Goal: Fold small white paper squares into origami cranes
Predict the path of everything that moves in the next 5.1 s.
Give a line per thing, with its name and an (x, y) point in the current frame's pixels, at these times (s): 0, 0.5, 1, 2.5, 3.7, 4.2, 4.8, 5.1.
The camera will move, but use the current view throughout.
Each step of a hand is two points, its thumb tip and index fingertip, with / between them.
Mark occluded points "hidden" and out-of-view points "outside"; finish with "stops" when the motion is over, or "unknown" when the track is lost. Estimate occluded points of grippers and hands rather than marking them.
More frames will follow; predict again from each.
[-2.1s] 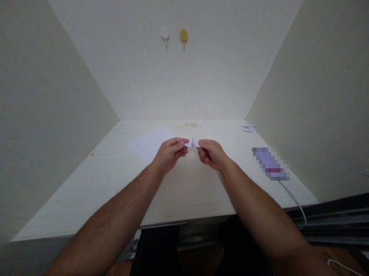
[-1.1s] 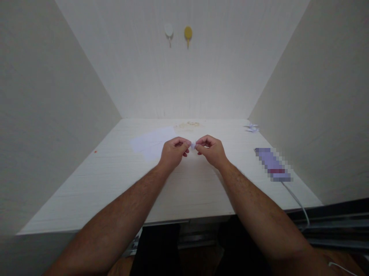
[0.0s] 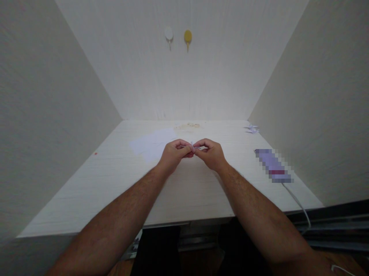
white origami crane: (193, 147) (192, 146) (195, 148) (193, 146) (196, 154) (195, 154) (191, 141) (195, 145)
left hand: (194, 147)/(191, 148) (193, 146)/(190, 147) (193, 144)/(189, 149) (193, 148)/(190, 146) (194, 156)/(191, 158) (188, 155)/(185, 158) (189, 143)/(185, 147) (193, 147)/(190, 150)
right hand: (192, 149)/(194, 148) (194, 148)/(195, 146) (191, 152)/(193, 145) (198, 146)/(197, 147) (199, 151)/(201, 154) (203, 152)/(205, 156) (202, 139)/(203, 138) (198, 144)/(200, 145)

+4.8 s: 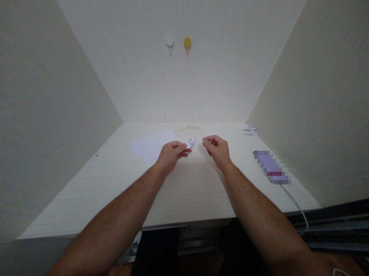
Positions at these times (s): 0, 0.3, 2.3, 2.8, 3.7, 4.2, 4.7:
white origami crane: (191, 143) (196, 147) hidden (232, 122) stops
white paper square: hidden hidden hidden hidden (159, 144) (158, 143) (184, 136)
left hand: (189, 144)/(185, 149) (193, 149)/(190, 152) (195, 152)/(194, 156) (195, 155)/(194, 159) (153, 148)/(155, 145) (153, 148)/(155, 146) (167, 152)/(159, 143)
right hand: (203, 141)/(203, 140) (198, 145)/(200, 147) unknown

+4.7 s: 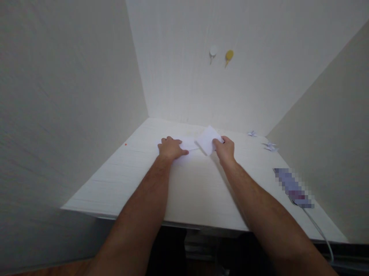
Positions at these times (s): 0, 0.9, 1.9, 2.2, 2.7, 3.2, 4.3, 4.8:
white paper square: (209, 140) (225, 146) (213, 145) (216, 144) (219, 142) (217, 145) stops
white paper square: (188, 143) (177, 136) (176, 132) stops
left hand: (188, 152)/(181, 142) (182, 139)/(176, 130) (209, 146)/(203, 148) (211, 148)/(207, 148) (216, 146)/(210, 143) (211, 142)/(207, 145) stops
right hand: (215, 140)/(214, 141) (230, 144)/(230, 144) (224, 152)/(224, 139) (223, 150)/(223, 149) (227, 144)/(228, 148) (223, 149)/(228, 152) stops

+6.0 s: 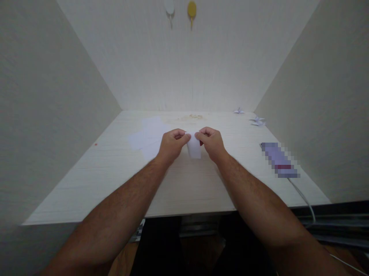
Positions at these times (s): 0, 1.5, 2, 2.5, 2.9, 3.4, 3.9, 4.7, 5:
white paper square: (194, 145) (192, 148) (192, 152) (192, 152) (194, 147) (199, 138) (198, 142) (193, 140) (193, 138)
left hand: (192, 136)/(188, 139) (194, 138)/(189, 142) (195, 140)/(191, 144) (196, 140)/(192, 145) (195, 140)/(192, 145) (191, 140)/(190, 144) (195, 141)/(192, 143) (185, 137)/(185, 141) (183, 136)/(183, 140)
right hand: (195, 134)/(198, 138) (192, 134)/(195, 137) (191, 136)/(192, 137) (191, 136)/(192, 137) (196, 131)/(197, 133) (206, 124)/(206, 126) (194, 135)/(195, 136) (200, 131)/(199, 132) (200, 130)/(199, 132)

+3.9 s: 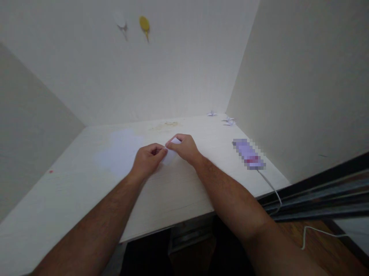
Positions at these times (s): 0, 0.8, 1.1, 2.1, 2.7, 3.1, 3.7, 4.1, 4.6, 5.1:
white paper square: (171, 151) (167, 150) (167, 148) (165, 148) (162, 147) (163, 145) (164, 149) (163, 148) (167, 148) (163, 149)
left hand: (167, 151)/(166, 153) (158, 148)/(159, 152) (156, 147)/(156, 151) (160, 149)/(159, 149) (158, 148)/(156, 148) (158, 147)/(157, 148) (160, 148)/(160, 149) (159, 148)/(159, 149) (159, 148)/(159, 148) (162, 147)/(159, 146)
right hand: (166, 145)/(168, 145) (172, 140)/(172, 141) (172, 139)/(171, 141) (169, 143)/(173, 146) (167, 144)/(172, 147) stops

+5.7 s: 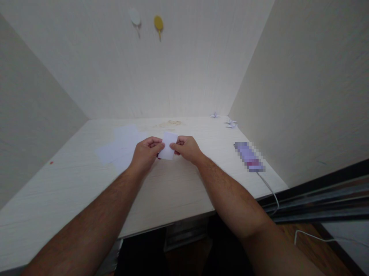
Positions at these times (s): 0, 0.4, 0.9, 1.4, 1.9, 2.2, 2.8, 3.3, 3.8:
right hand: (169, 145)/(174, 148) (170, 145)/(176, 149) (171, 144)/(172, 143) (167, 149)/(166, 148) (169, 145)/(173, 146) (169, 144)/(172, 145) (169, 144)/(172, 146) (169, 144)/(173, 146) (168, 145)/(173, 140)

